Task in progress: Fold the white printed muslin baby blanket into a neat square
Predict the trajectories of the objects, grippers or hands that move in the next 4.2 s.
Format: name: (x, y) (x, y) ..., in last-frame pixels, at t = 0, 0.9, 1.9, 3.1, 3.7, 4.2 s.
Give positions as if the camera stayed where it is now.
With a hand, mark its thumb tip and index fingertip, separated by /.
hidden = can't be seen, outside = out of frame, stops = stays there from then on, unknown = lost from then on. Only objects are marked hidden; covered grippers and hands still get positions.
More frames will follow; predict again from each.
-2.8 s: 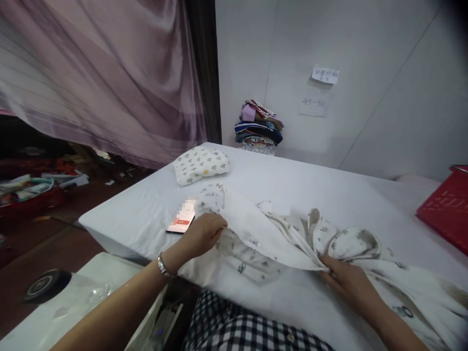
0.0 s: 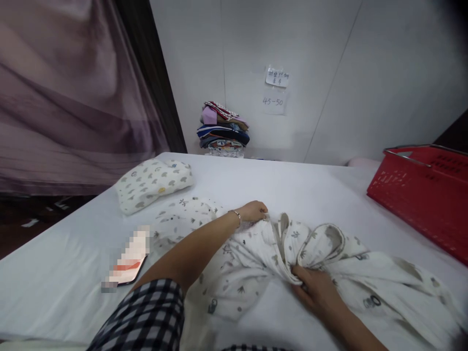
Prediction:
white printed muslin baby blanket: (292, 252) (294, 252) (280, 256) (285, 240) stops
right hand: (296, 281)/(295, 284) (296, 280)/(295, 282) (299, 256)/(305, 260) (328, 206)/(326, 199) (309, 270)/(311, 261) (306, 276)/(308, 268)

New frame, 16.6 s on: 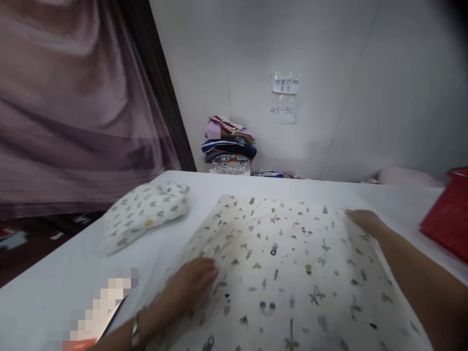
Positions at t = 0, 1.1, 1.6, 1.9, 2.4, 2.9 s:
white printed muslin baby blanket: (282, 268) (273, 263) (269, 258) (267, 258) (262, 271) (260, 289)
left hand: (212, 272)/(215, 262) (220, 196)/(221, 195) (221, 203)/(220, 198) (218, 210)/(217, 203) (205, 259)/(207, 241) outside/(181, 319)

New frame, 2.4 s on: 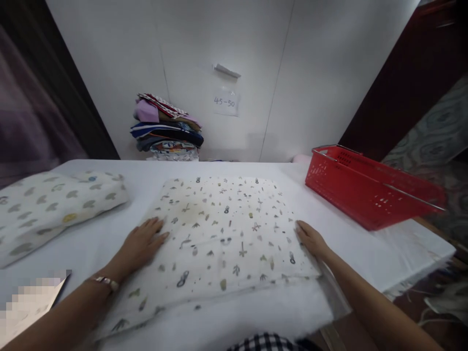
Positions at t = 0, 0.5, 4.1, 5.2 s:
white printed muslin baby blanket: (219, 229) (219, 233) (232, 245) (226, 227)
left hand: (164, 236)/(162, 224) (138, 318)/(147, 287) outside/(97, 334) (195, 215)/(192, 208)
right hand: (299, 230)/(295, 223) (325, 275)/(313, 259) (330, 285)/(318, 274) unknown

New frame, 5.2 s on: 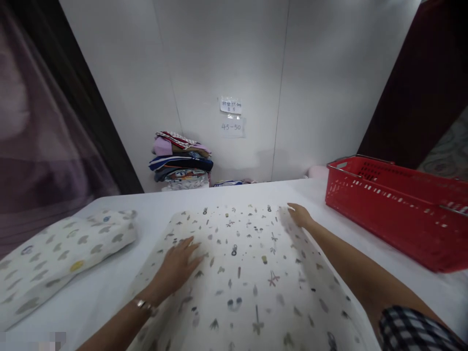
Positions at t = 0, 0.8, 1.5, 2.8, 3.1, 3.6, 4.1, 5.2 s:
white printed muslin baby blanket: (234, 268) (238, 264) (237, 266) (240, 262) (240, 262) (240, 262) (238, 266) (221, 289)
left hand: (199, 255)/(197, 245) (246, 216)/(253, 214) (254, 212)/(256, 214) (244, 207)/(240, 205) (231, 204)/(227, 206) (217, 208)/(216, 208) (210, 235)/(211, 226) outside

